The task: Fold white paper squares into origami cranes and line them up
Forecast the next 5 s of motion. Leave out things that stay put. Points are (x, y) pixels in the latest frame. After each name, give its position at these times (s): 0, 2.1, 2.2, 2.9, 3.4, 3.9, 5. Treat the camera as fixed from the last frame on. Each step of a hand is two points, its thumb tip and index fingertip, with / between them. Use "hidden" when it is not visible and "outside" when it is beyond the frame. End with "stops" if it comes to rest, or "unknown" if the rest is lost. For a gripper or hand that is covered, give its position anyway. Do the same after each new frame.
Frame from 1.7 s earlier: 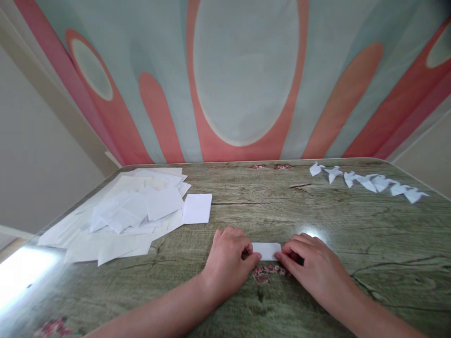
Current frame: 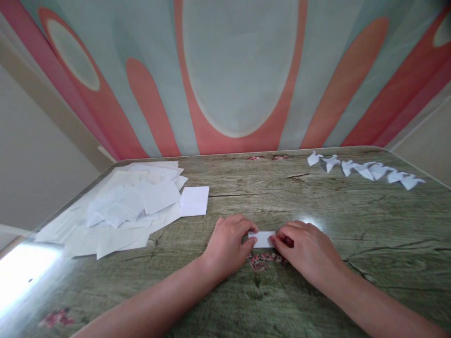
right hand: (276, 236)/(286, 249) (281, 256)/(272, 257) (283, 255)/(272, 254) (295, 244)/(286, 253) (289, 239)/(275, 234) (280, 258)/(274, 253) (281, 250)/(277, 258)

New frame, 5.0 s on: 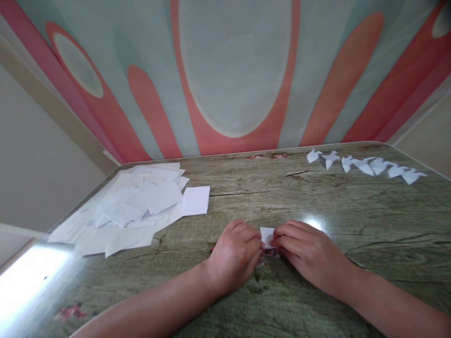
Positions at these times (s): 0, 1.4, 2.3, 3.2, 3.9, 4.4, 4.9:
left hand: (264, 250)/(264, 254) (263, 248)/(264, 240) (263, 242)/(262, 246) (265, 261)/(272, 258) (257, 269)/(269, 263) (255, 268)/(272, 258) (253, 268)/(268, 266)
right hand: (279, 245)/(276, 253) (276, 242)/(283, 250) (277, 240)/(283, 249) (276, 239)/(283, 245) (284, 258)/(279, 262) (284, 253)/(283, 259) (287, 248)/(288, 258)

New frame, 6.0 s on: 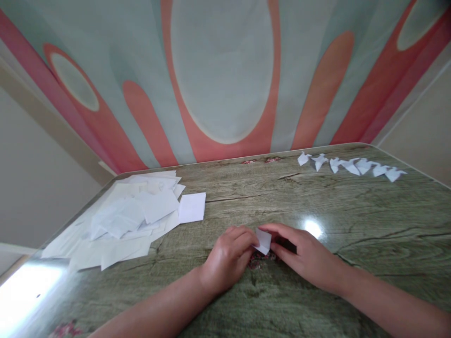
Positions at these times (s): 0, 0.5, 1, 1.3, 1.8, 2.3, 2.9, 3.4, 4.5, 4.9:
folded white paper square: (262, 241) (263, 245) (264, 259) (262, 251) (266, 242) (261, 236) (262, 234) (264, 233) (261, 236) (262, 243)
left hand: (252, 247)/(261, 250) (263, 253)/(264, 248) (268, 266)/(273, 242) (257, 252)/(264, 231) (255, 254)/(266, 242) (256, 249)/(261, 245) (255, 237)/(249, 240) (256, 244)/(262, 242) (245, 236)/(254, 238) (253, 256)/(257, 253)
right hand: (273, 246)/(259, 232) (269, 242)/(263, 240) (272, 249)/(273, 256) (271, 242)/(268, 247) (275, 231)/(269, 235) (277, 243)/(271, 246) (272, 234)/(277, 240) (273, 246)/(264, 242) (276, 245)/(260, 237) (277, 247)/(271, 249)

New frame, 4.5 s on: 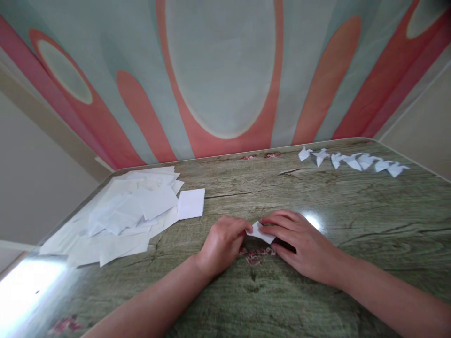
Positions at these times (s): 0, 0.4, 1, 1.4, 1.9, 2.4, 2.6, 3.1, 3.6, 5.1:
folded white paper square: (261, 232) (263, 239) (256, 234) (255, 234) (262, 231) (267, 210) (271, 204) (274, 207) (274, 212) (274, 221)
left hand: (245, 232)/(254, 234) (253, 251)/(257, 249) (253, 237)/(252, 228) (241, 238)/(248, 231) (253, 239)/(255, 238) (258, 216)/(251, 196) (265, 209)/(259, 197) (269, 213)/(264, 219) (272, 216)/(271, 220) (278, 225)/(282, 232)
right hand: (276, 241)/(260, 233) (277, 243)/(271, 245) (272, 235)/(265, 234) (278, 234)/(269, 241) (272, 239)/(263, 216) (278, 225)/(280, 230) (279, 219)/(278, 218) (283, 210)/(285, 218) (280, 217)/(284, 225) (278, 218)/(280, 224)

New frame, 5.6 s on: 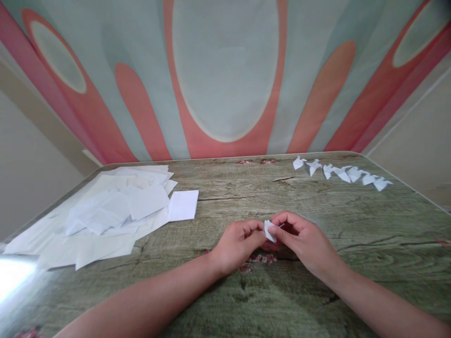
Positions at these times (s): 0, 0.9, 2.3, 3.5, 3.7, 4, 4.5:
folded white paper square: (270, 230) (265, 232) (269, 221) stops
left hand: (274, 236)/(279, 242) (270, 237)/(271, 247) (268, 223)/(266, 224) (260, 221)/(259, 221) (258, 221)/(259, 225) (262, 221)/(261, 221) (264, 222)/(265, 222)

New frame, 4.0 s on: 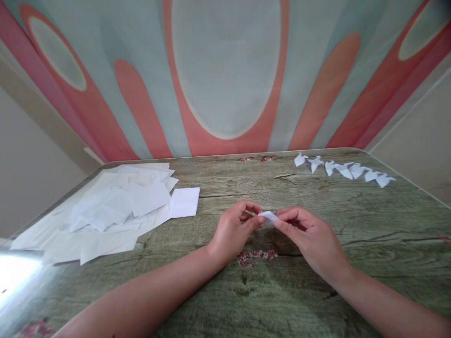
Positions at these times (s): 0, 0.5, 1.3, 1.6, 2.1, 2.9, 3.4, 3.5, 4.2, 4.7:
folded white paper square: (268, 217) (269, 217) (266, 228) (268, 232) (271, 236) (267, 229) (271, 230) (272, 230) (269, 220) (263, 217)
left hand: (264, 217)/(262, 217) (266, 218)/(266, 218) (271, 232)/(267, 241) (274, 233)/(267, 243) (277, 234)/(268, 243) (276, 232)/(267, 235) (273, 228)/(267, 238) (274, 230)/(267, 241) (270, 224)/(262, 232) (267, 219)/(260, 229)
right hand: (276, 220)/(276, 223) (273, 224)/(278, 228) (269, 228)/(268, 231) (272, 226)/(270, 233) (271, 224)/(271, 233) (272, 223)/(273, 231) (274, 222)/(273, 229) (273, 221)/(273, 228) (271, 225)/(275, 237) (275, 220)/(275, 230)

